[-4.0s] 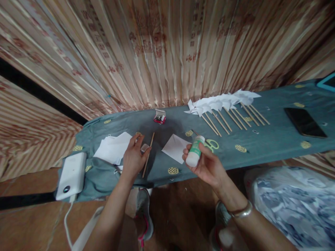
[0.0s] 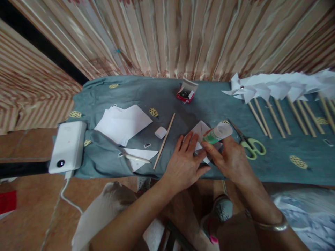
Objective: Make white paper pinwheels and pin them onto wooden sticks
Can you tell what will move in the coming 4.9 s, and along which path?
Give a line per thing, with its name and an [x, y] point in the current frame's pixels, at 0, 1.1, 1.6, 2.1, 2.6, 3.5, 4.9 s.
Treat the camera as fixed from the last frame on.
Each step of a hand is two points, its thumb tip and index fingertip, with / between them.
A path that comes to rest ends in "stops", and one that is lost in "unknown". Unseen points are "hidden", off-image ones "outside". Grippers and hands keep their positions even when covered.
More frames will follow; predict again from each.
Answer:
green and white glue stick: [217, 134] [221, 129] [219, 128] [215, 129] [216, 132] [220, 127] [228, 124]
right hand: [204, 143]/[209, 139] [206, 138]/[211, 133] [204, 137]/[210, 132] [202, 138]/[207, 134] [203, 142]/[209, 137] [205, 137]/[211, 132] [212, 133]/[218, 131]

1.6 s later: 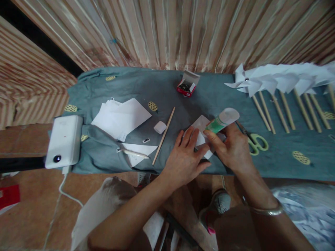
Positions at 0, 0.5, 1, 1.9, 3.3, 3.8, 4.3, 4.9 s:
green and white glue stick: [221, 122] [217, 123] [218, 126] [222, 121] [230, 118] [265, 124] [255, 131] [240, 136]
white glue stick cap: [160, 127] [160, 127] [160, 127] [160, 127] [160, 127] [160, 127] [156, 125] [195, 141]
left hand: [210, 164]/[209, 145] [209, 164]/[207, 146] [209, 165]/[207, 147] [210, 164]/[209, 146] [209, 163]/[210, 144] [201, 150]/[201, 127] [160, 129]/[160, 120] [199, 149]/[194, 132]
right hand: [205, 131]/[211, 127] [203, 133]/[208, 129] [203, 137]/[210, 132] [206, 131]/[212, 127] [214, 127]/[220, 126] [255, 121]/[249, 121] [250, 131]/[240, 128] [246, 137]/[242, 135]

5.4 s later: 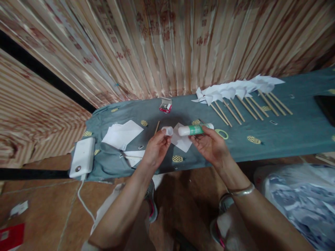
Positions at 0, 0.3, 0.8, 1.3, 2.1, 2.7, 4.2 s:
green and white glue stick: [196, 130] [193, 129] [193, 131] [190, 133] [152, 127] [148, 132] [148, 132]
white glue stick cap: [167, 131] [170, 132] [172, 133] [174, 136] [141, 135] [140, 140] [140, 140]
left hand: [167, 129]/[167, 130] [171, 132]/[170, 129] [173, 135]/[171, 130] [177, 139]/[173, 131] [151, 134]/[146, 130] [166, 144]/[167, 139] [183, 159]/[186, 158]
right hand: [201, 127]/[200, 125] [197, 128]/[199, 126] [197, 129]/[197, 128] [192, 132]/[194, 131] [191, 139]/[192, 135] [192, 145]/[186, 142] [190, 156]/[188, 157]

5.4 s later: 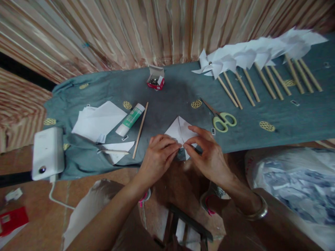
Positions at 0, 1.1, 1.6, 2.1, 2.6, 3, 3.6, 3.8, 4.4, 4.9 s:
left hand: [179, 150]/[183, 147] [178, 150]/[182, 147] [178, 150]/[183, 147] [177, 150]/[183, 147] [174, 146]/[178, 142] [185, 156]/[186, 151] [171, 146]/[173, 138] [174, 146]/[176, 144] [180, 149]/[184, 146] [179, 149]/[181, 145]
right hand: [187, 145]/[186, 147] [188, 144]/[183, 139] [188, 146]/[179, 141] [189, 147]/[178, 140] [196, 150]/[190, 138] [196, 150]/[191, 138] [192, 148]/[188, 142] [192, 147]/[188, 142] [190, 146]/[188, 146] [188, 145]/[187, 147]

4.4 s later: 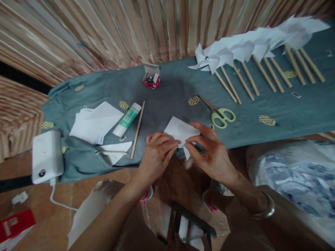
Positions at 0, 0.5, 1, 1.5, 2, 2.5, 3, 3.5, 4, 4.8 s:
white paper square with diagonal cuts: [182, 135] [181, 135] [181, 135] [181, 135] [180, 135] [178, 132] [175, 129] [178, 135] stops
left hand: [178, 147]/[182, 144] [177, 147]/[179, 143] [177, 148]/[182, 145] [177, 148]/[184, 145] [177, 148]/[184, 146] [177, 148]/[181, 147] [174, 149]/[177, 150] [175, 150]/[179, 148] [169, 146]/[174, 142] [177, 153]/[181, 150]
right hand: [189, 144]/[187, 144] [186, 143]/[185, 145] [186, 144]/[185, 146] [186, 144]/[185, 145] [189, 144]/[181, 141] [185, 145]/[177, 142] [180, 147]/[168, 139] [194, 143]/[182, 131] [198, 145]/[189, 135] [192, 153]/[187, 144]

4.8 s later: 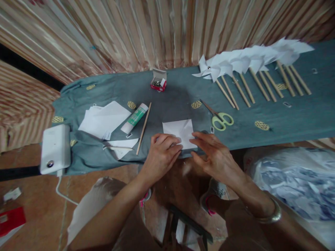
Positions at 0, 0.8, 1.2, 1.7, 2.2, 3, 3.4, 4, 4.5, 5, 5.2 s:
left hand: [180, 151]/[184, 148] [175, 151]/[180, 151] [175, 152]/[180, 151] [176, 152]/[181, 148] [176, 153]/[181, 149] [176, 153]/[181, 149] [176, 153]/[181, 149] [177, 152]/[180, 151] [176, 150]/[181, 148] [166, 141]/[172, 138] [174, 146]/[176, 141]
right hand: [193, 151]/[189, 142] [188, 145]/[186, 145] [186, 141]/[184, 144] [183, 140]/[182, 143] [182, 140]/[181, 142] [183, 140]/[181, 141] [183, 141]/[177, 142] [181, 147]/[172, 140] [194, 139]/[183, 130] [196, 136]/[188, 128] [194, 141]/[187, 134]

